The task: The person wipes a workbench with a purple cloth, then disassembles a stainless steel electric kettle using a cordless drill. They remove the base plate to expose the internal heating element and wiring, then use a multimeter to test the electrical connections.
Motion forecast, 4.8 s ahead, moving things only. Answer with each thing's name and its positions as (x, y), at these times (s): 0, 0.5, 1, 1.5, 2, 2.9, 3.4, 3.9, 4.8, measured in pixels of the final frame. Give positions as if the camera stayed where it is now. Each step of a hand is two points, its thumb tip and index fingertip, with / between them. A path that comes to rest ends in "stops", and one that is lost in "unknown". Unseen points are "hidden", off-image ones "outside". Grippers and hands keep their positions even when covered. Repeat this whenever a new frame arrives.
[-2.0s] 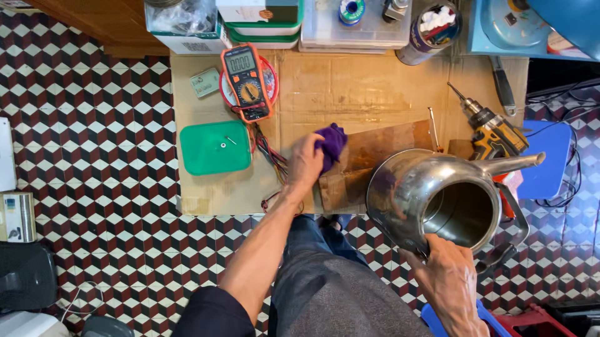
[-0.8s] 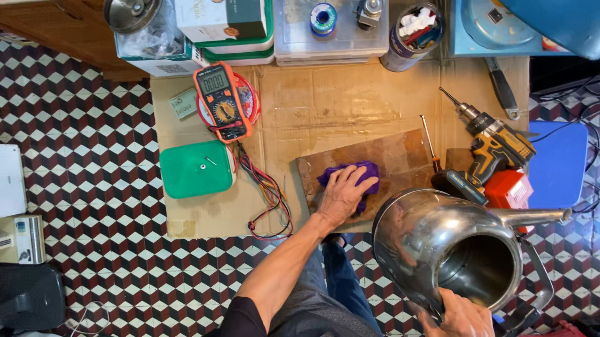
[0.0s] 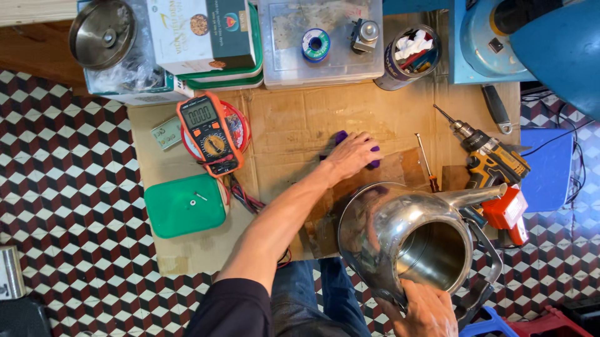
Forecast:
purple cloth: (354, 150) (375, 136) (289, 159) (231, 267) (110, 328) outside outside outside outside
stainless steel electric kettle: (407, 243) (421, 244) (375, 232) (357, 228) (182, 312) outside outside outside outside
left hand: (361, 160)/(380, 157) (379, 142)/(391, 125) (281, 164)/(267, 148) (179, 302)/(200, 270) outside outside outside outside/(57, 282) outside
right hand: (378, 303)/(396, 279) (392, 303)/(411, 280) (357, 290)/(372, 269) (365, 293)/(366, 258) outside/(209, 329) outside outside outside outside

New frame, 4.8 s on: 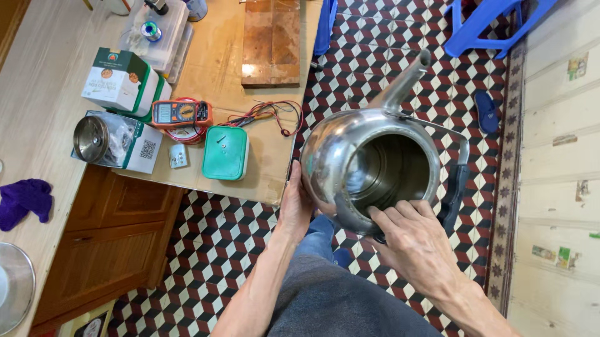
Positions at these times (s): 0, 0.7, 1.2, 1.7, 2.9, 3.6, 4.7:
stainless steel electric kettle: (369, 171) (419, 78) (415, 11) outside outside outside outside
left hand: (294, 165)/(316, 159) (341, 90)/(370, 94) (343, 40)/(370, 31) (345, 22)/(367, 17) outside outside outside
right hand: (374, 242)/(371, 207) (435, 129)/(447, 106) (441, 50)/(430, 22) (453, 3)/outside outside outside outside

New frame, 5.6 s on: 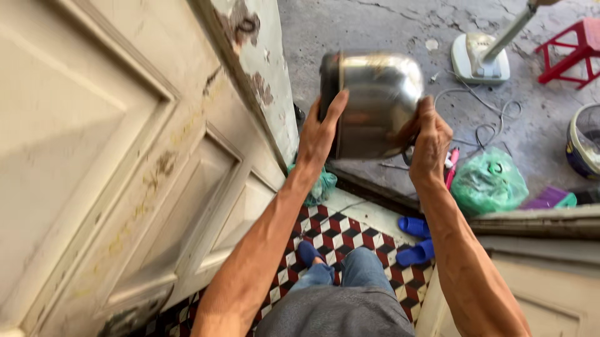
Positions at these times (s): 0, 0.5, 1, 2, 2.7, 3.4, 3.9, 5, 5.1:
stainless steel electric kettle: (371, 105) (346, 18) (422, 8) outside outside outside outside outside (380, 7)
left hand: (341, 97)/(337, 93) (363, 6)/outside unknown
right hand: (431, 102)/(410, 131) (409, 39)/(388, 25) (432, 18)/outside outside outside outside outside (397, 13)/(379, 18) (399, 26)/(381, 31)

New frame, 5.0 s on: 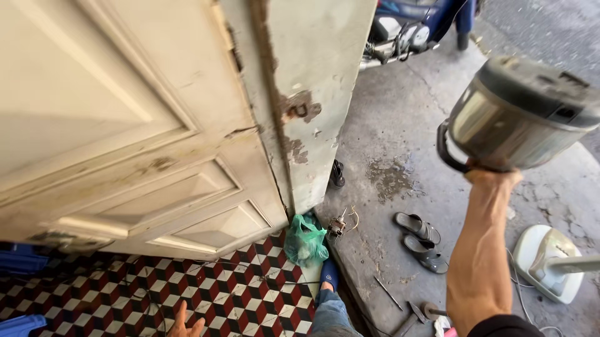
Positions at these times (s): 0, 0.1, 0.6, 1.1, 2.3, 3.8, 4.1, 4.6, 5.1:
stainless steel electric kettle: (517, 116) (515, 132) (387, 210) (202, 281) outside outside outside outside outside
left hand: (216, 309)/(204, 282) (219, 309)/(213, 285) (269, 263)/(262, 239) outside/(124, 321) outside outside outside outside outside
right hand: (519, 150)/(499, 138) (513, 162)/(492, 149) (420, 221)/(398, 214) (260, 243)/(242, 247) outside outside outside outside outside

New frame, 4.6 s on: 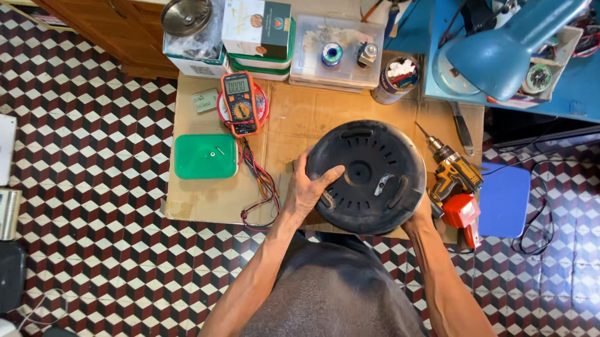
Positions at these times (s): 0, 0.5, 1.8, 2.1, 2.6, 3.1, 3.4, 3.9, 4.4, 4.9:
stainless steel electric kettle: (366, 178) (367, 176) (373, 192) (373, 193) (375, 175) (380, 180) (378, 176) (377, 175) (380, 175) (380, 183)
brown wooden board: hidden hidden (347, 194) (353, 197) (357, 180) stops
left hand: (338, 171)/(319, 148) (349, 170)/(320, 149) (300, 188)/(286, 185) (302, 183)/(295, 178) (332, 163)/(323, 153) (353, 167)/(336, 152) (351, 166)/(336, 152) (350, 167)/(333, 152) (353, 168)/(334, 150) (401, 214)/(391, 182)
right hand: (414, 173)/(397, 167) (392, 154)/(373, 149) (428, 185)/(412, 182) (397, 196)/(406, 177) (401, 183)/(409, 169) (418, 181)/(418, 171) (421, 177)/(415, 168) (419, 176)/(416, 164) (429, 179)/(423, 169) (427, 186)/(427, 191)

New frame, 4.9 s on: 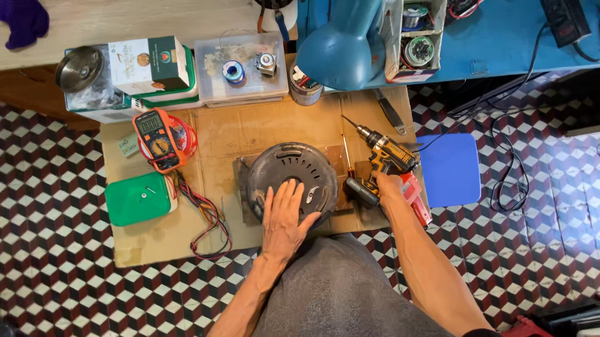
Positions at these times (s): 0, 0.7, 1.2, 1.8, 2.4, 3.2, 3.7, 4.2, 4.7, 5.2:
yellow and black cordless drill: (387, 157) (427, 165) (419, 217) (408, 202) (403, 196) (378, 160) (373, 166) (378, 164) (372, 168) (374, 162)
left hand: (318, 212)/(302, 182) (318, 205)/(295, 178) (314, 197)/(298, 181) (314, 196)/(298, 180) (315, 194)/(299, 178) (280, 146)/(271, 137) (282, 143)/(270, 131) (279, 140)/(273, 135) (273, 140)/(278, 134) (272, 154)/(277, 136)
right hand: (371, 169)/(373, 174) (410, 193)/(417, 187) (398, 241)/(404, 220) (382, 230)/(399, 208) (380, 224)/(396, 202) (368, 198)/(375, 176) (361, 200)/(368, 179) stops

